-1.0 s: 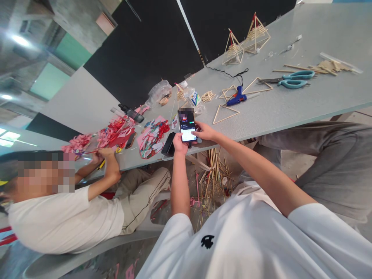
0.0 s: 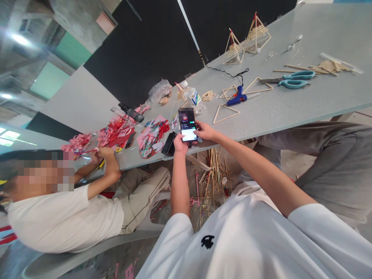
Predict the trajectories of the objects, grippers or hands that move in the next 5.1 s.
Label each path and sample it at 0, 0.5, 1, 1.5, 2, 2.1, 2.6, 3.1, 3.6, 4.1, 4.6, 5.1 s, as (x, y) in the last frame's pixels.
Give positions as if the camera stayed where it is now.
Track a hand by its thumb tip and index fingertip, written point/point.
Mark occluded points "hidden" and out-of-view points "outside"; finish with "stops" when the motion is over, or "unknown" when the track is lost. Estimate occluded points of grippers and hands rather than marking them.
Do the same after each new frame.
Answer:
left hand: (184, 135)/(189, 127) (184, 135)/(189, 127) (184, 135)/(188, 127) (186, 136)/(190, 128) (184, 131)/(190, 128) (184, 129)/(190, 128) (183, 130)/(190, 127) (181, 130)/(189, 126) (181, 128)/(189, 126) (184, 130)/(189, 128) (185, 134)/(189, 128) (183, 134)/(189, 128)

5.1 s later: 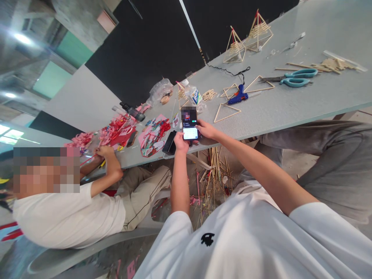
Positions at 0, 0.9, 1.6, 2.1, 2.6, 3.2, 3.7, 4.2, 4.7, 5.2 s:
right hand: (195, 126)/(193, 124) (191, 137)/(193, 123) (194, 126)/(193, 125) (195, 122)/(196, 128) (196, 120)/(196, 128) (196, 122)/(196, 128) (196, 121)/(195, 128) (197, 121)/(196, 128) (196, 119)/(195, 127) (198, 112)/(200, 129)

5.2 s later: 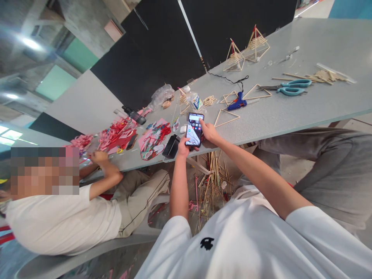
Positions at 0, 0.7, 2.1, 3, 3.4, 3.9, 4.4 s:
right hand: (199, 117)/(200, 134) (191, 141)/(194, 126) (190, 143)/(193, 125) (190, 142)/(193, 126) (191, 141)/(193, 126) (193, 140)/(194, 127) (194, 136)/(193, 127)

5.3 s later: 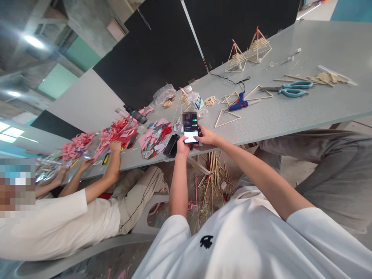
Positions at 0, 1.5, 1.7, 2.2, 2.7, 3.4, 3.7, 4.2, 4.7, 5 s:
right hand: (194, 139)/(194, 127) (195, 132)/(194, 128) (195, 131)/(194, 129) (195, 132)/(194, 128) (196, 129)/(194, 129) (192, 139)/(195, 127) (194, 132)/(195, 128) (195, 126)/(197, 131) (191, 134)/(194, 128) (191, 141)/(194, 127)

